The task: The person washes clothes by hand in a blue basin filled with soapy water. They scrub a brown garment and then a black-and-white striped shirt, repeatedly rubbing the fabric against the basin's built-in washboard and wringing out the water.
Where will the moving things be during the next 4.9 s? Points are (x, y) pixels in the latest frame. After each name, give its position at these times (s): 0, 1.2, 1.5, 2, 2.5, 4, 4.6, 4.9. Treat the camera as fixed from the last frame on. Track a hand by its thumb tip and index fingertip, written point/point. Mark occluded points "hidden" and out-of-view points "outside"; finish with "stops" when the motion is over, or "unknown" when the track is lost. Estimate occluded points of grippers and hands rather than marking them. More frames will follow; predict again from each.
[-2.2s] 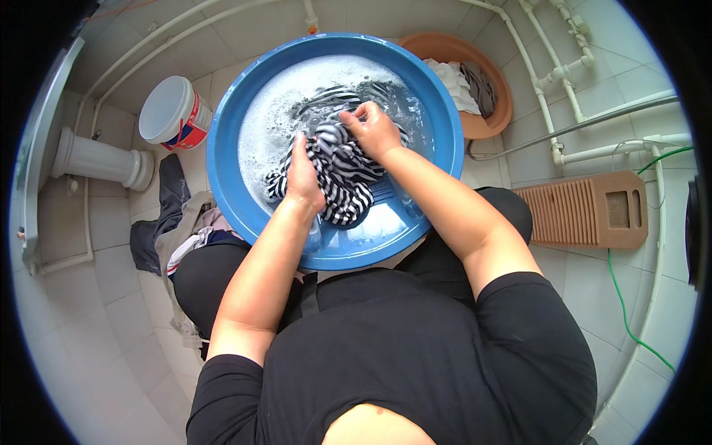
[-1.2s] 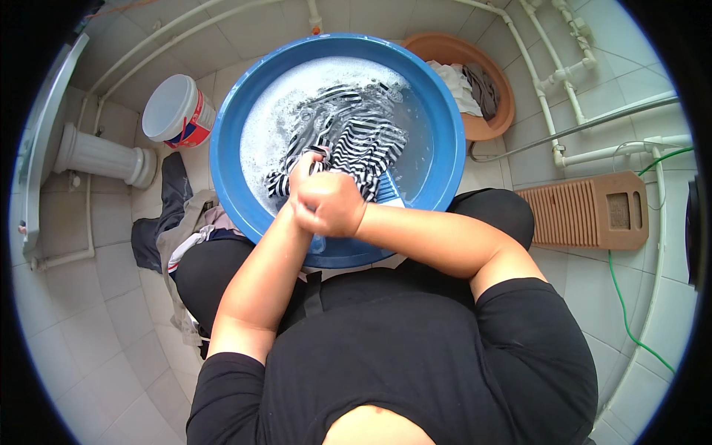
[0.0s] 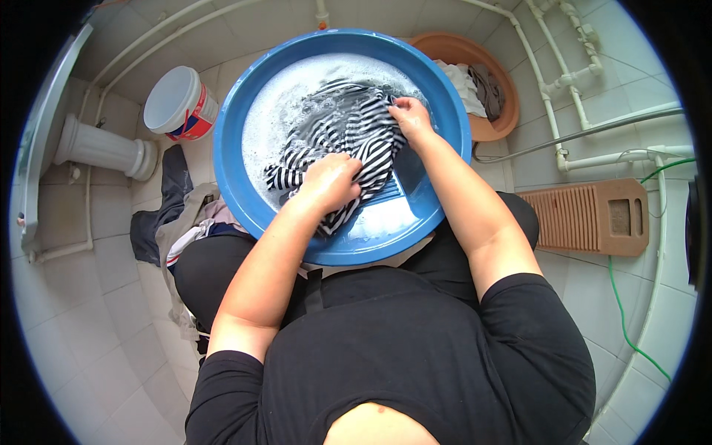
black-and-white striped shirt: (347, 145) (318, 151) (320, 152) (321, 145) (329, 162) (337, 156) (309, 154) (309, 150)
left hand: (357, 185)/(357, 169) (268, 127)/(296, 116) (295, 128)/(326, 136) (301, 137)/(319, 147) (360, 159)/(361, 170) (323, 139)/(328, 140) (312, 142)/(331, 142) (303, 155)/(318, 157)
right hand: (388, 109)/(394, 102) (361, 143)/(355, 133) (307, 196)/(302, 179) (308, 167)/(326, 171) (372, 132)/(390, 125) (376, 129)/(386, 120) (325, 156)/(336, 160) (302, 193)/(313, 192)

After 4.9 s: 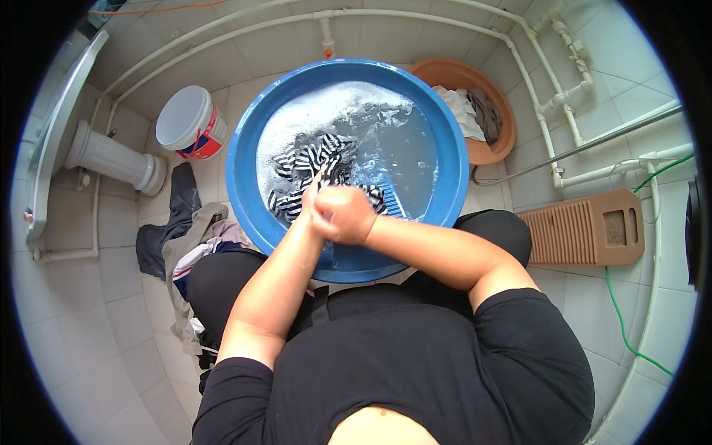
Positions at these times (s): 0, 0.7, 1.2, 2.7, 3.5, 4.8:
black-and-white striped shirt: (320, 172) (323, 182) (314, 180) (352, 194) (353, 185) (340, 208)
left hand: (314, 177)/(328, 180) (340, 172)/(351, 171) (316, 178)/(334, 170) (338, 164)/(328, 147) (301, 155)/(319, 170) (370, 181)/(365, 184)
right hand: (314, 213)/(323, 213) (339, 171)/(348, 175) (314, 208)/(325, 209) (402, 144)/(398, 132) (308, 198)/(313, 193) (365, 121)/(365, 139)

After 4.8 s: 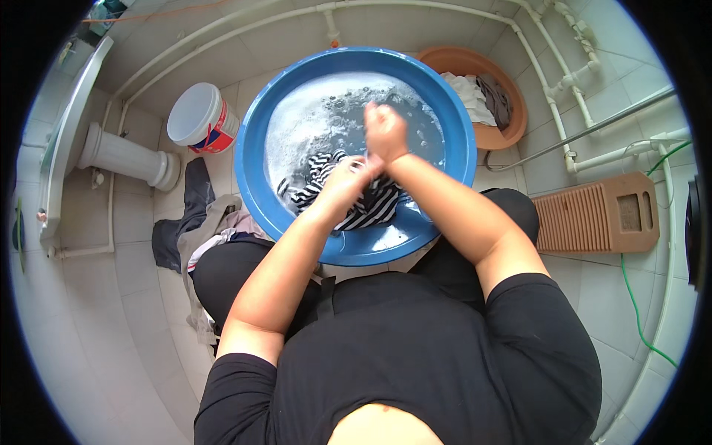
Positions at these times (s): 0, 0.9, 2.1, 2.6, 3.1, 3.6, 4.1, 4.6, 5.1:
black-and-white striped shirt: (347, 191) (324, 199) (353, 191) (343, 173) (337, 190) (342, 175) (355, 184) (339, 186) (339, 174)
left hand: (375, 163)/(372, 168) (328, 147)/(338, 153) (378, 181)/(356, 155) (300, 127)/(300, 124) (321, 144)/(335, 144) (315, 148)/(320, 154) (337, 153)/(343, 137) (301, 151)/(313, 149) (313, 149)/(320, 160)
right hand: (368, 105)/(370, 123) (334, 156)/(343, 167) (353, 112)/(357, 122) (356, 138)/(351, 135) (332, 149)/(336, 157) (321, 185)/(332, 190) (348, 139)/(352, 142) (305, 182)/(311, 163) (317, 188)/(325, 189)

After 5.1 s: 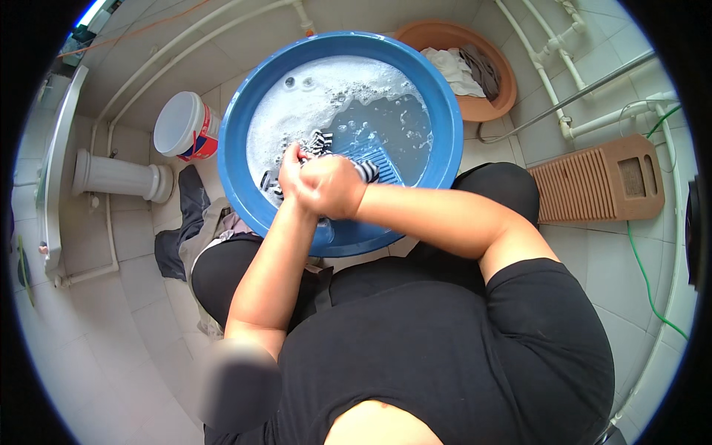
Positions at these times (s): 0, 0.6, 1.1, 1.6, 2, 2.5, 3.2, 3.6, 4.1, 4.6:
black-and-white striped shirt: (319, 165) (341, 171) (317, 180) (316, 162) (331, 180) (291, 163) (316, 152) (315, 152) (317, 149) (315, 163)
left hand: (292, 143)/(301, 154) (356, 152)/(356, 152) (274, 136)/(292, 134) (293, 152)/(313, 150) (349, 162)/(335, 155) (236, 133)/(255, 117) (290, 158)/(307, 144) (291, 150)/(310, 145) (287, 140)/(311, 140) (290, 132)/(289, 124)
right hand: (296, 182)/(306, 182) (330, 92)/(342, 106) (305, 149)/(307, 147) (287, 189)/(298, 190) (314, 114)/(330, 132) (309, 160)/(309, 150) (296, 191)/(290, 169) (297, 173)/(308, 174) (300, 174)/(314, 176) (318, 135)/(335, 134)

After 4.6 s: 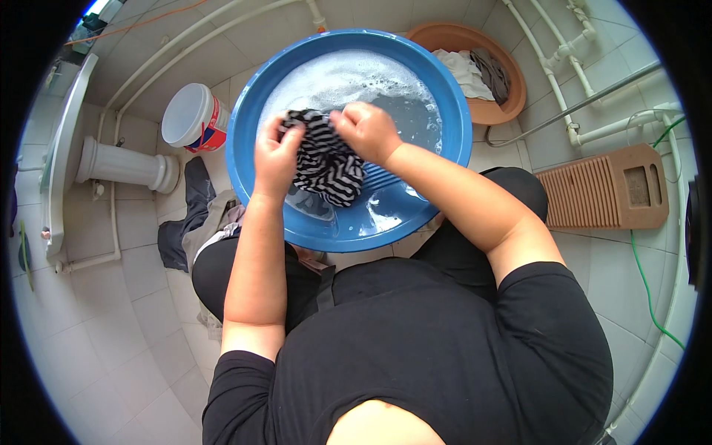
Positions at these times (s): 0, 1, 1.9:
black-and-white striped shirt: (323, 158) (332, 148) (338, 149)
left hand: (299, 126)/(298, 118) (284, 119)/(289, 119) (289, 111)/(303, 105)
right hand: (327, 130)/(343, 130) (352, 97)/(363, 89) (332, 114)/(344, 110)

